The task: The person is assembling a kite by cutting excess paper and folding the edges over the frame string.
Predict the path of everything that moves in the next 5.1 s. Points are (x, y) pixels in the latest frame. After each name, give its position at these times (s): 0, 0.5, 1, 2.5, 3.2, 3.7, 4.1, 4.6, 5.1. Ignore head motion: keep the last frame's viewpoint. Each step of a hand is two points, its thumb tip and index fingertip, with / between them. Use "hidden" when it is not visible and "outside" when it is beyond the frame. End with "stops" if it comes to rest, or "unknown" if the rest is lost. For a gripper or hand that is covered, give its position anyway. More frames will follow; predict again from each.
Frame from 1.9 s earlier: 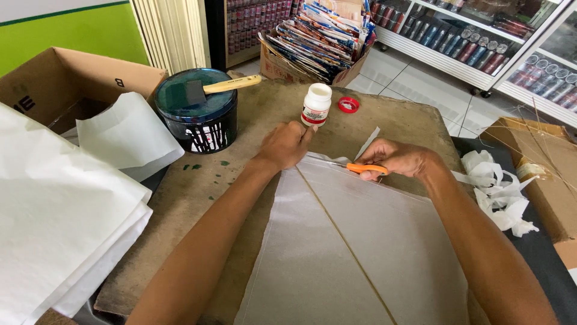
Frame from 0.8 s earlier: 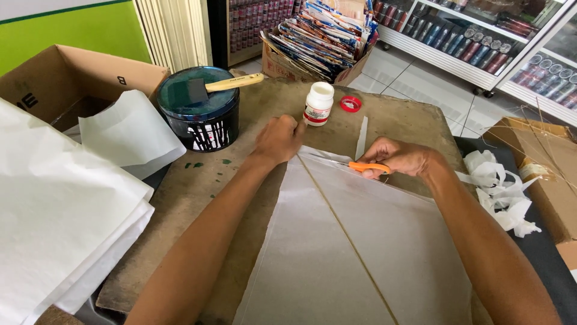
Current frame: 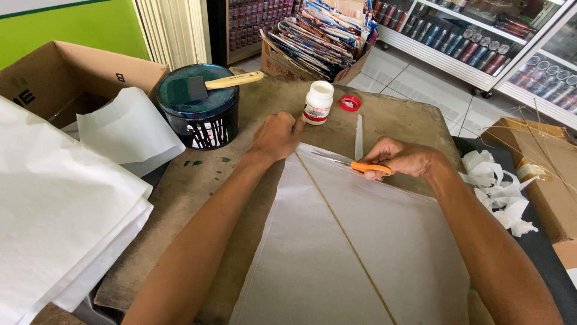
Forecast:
orange-handled scissors: (359, 166) (358, 167) (354, 166) (344, 164) (364, 159) (365, 158) (365, 157) (366, 156) (362, 154)
white paper kite with bamboo frame: (352, 248) (351, 248) (351, 248) (352, 249) (369, 246) stops
left hand: (302, 121)/(294, 143) (300, 121)/(294, 142) (301, 121)/(294, 143) (305, 120)/(297, 142) (329, 146)/(323, 116) (329, 145)/(332, 128) stops
right hand: (363, 180)/(358, 179) (363, 182)/(355, 178) (361, 181)/(351, 175) (348, 179)/(345, 178) (367, 173)/(365, 172) (368, 172)/(362, 166) (368, 169)/(361, 164) (370, 168)/(363, 165) (365, 167)/(356, 162)

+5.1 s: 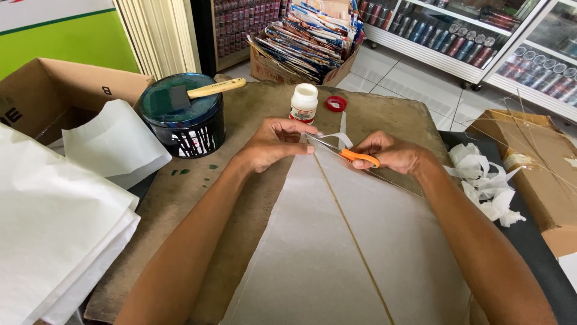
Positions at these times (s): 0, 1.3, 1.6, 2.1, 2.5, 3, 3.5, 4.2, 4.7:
orange-handled scissors: (348, 154) (344, 154) (345, 155) (345, 153) (344, 154) (344, 155) (342, 155) (391, 149) (395, 168)
white paper kite with bamboo frame: (359, 246) (358, 246) (358, 246) (357, 246) (357, 246) (357, 247) (357, 247) (340, 248) (351, 261)
thin white paper strip: (343, 138) (340, 137) (339, 138) (339, 138) (339, 139) (338, 139) (338, 139) (332, 148) (336, 145)
left hand: (315, 152)/(316, 129) (315, 153)/(316, 123) (316, 154)/(317, 128) (317, 155)/(319, 127) (318, 156)/(320, 128) (316, 157)/(320, 128) (317, 160)/(320, 130) (288, 149)/(290, 123) (291, 129)/(296, 125)
right hand: (352, 167)/(343, 162) (349, 165)/(340, 162) (349, 165)/(341, 162) (349, 166)/(342, 163) (348, 165)/(343, 164) (349, 167)/(343, 164) (348, 166)/(339, 162) (396, 170)/(389, 151) (396, 179)/(399, 167)

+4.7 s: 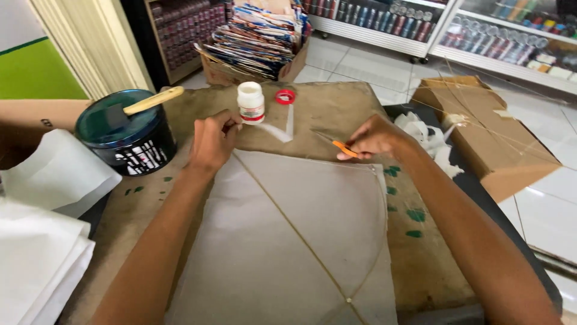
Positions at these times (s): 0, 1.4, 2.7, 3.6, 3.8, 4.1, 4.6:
thin white paper strip: (283, 135) (411, 133) (422, 141) (415, 145) (417, 141) (411, 135) hidden
left hand: (237, 127)/(241, 122) (426, 113)/(425, 106) (407, 152)/(410, 154) (409, 149)/(404, 152) (415, 147)/(409, 146) (397, 153)/(403, 155) (381, 177)/(383, 168)
right hand: (342, 156)/(345, 145) (436, 106)/(443, 94) (421, 158)/(424, 151) (414, 152)/(414, 147) (415, 151)/(420, 144) (434, 138)/(425, 139) (388, 135)/(389, 145)

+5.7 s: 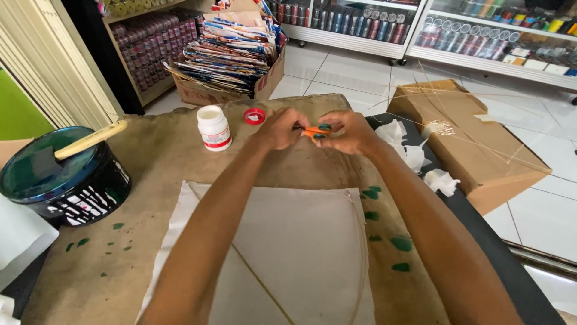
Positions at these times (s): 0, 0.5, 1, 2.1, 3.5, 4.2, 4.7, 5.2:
white paper kite with bamboo frame: (261, 266) (261, 266) (272, 274) (267, 237) (278, 256) (260, 260) (259, 259) (264, 255)
left hand: (304, 133)/(308, 131) (316, 124)/(318, 126) (357, 193)/(350, 186) (295, 134)/(293, 123) (248, 166)/(251, 160) (250, 171)/(239, 171) (257, 173)/(241, 163) (302, 195)/(307, 194)
right hand: (316, 146)/(319, 121) (330, 132)/(323, 117) (354, 202)/(352, 165) (320, 179)/(315, 154) (306, 189)/(299, 162) (310, 192)/(309, 170) (308, 207)/(303, 191) (317, 187)/(317, 178)

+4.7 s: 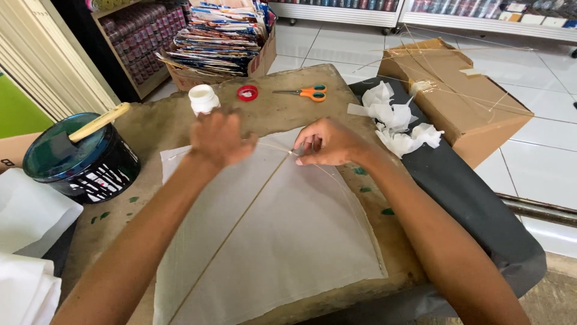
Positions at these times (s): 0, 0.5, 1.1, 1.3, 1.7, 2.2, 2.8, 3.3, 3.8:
white paper kite with bamboo frame: (261, 221) (267, 216) (263, 212) (265, 213) (265, 215) (265, 222) (262, 218) (262, 209) (262, 206)
left hand: (251, 139)/(235, 133) (294, 156)/(299, 155) (296, 153)/(296, 157) (303, 159)/(299, 158) (308, 179)/(302, 159) (317, 216)/(294, 148) (325, 230)/(293, 168) (331, 250)/(349, 211) (335, 269)/(359, 232)
right hand: (300, 164)/(295, 151) (308, 147)/(307, 139) (335, 159)/(329, 147) (331, 156)/(327, 146) (315, 174)/(311, 157) (297, 162)/(296, 155) (291, 156)/(292, 157) (285, 157)/(290, 156) (284, 158)/(288, 157)

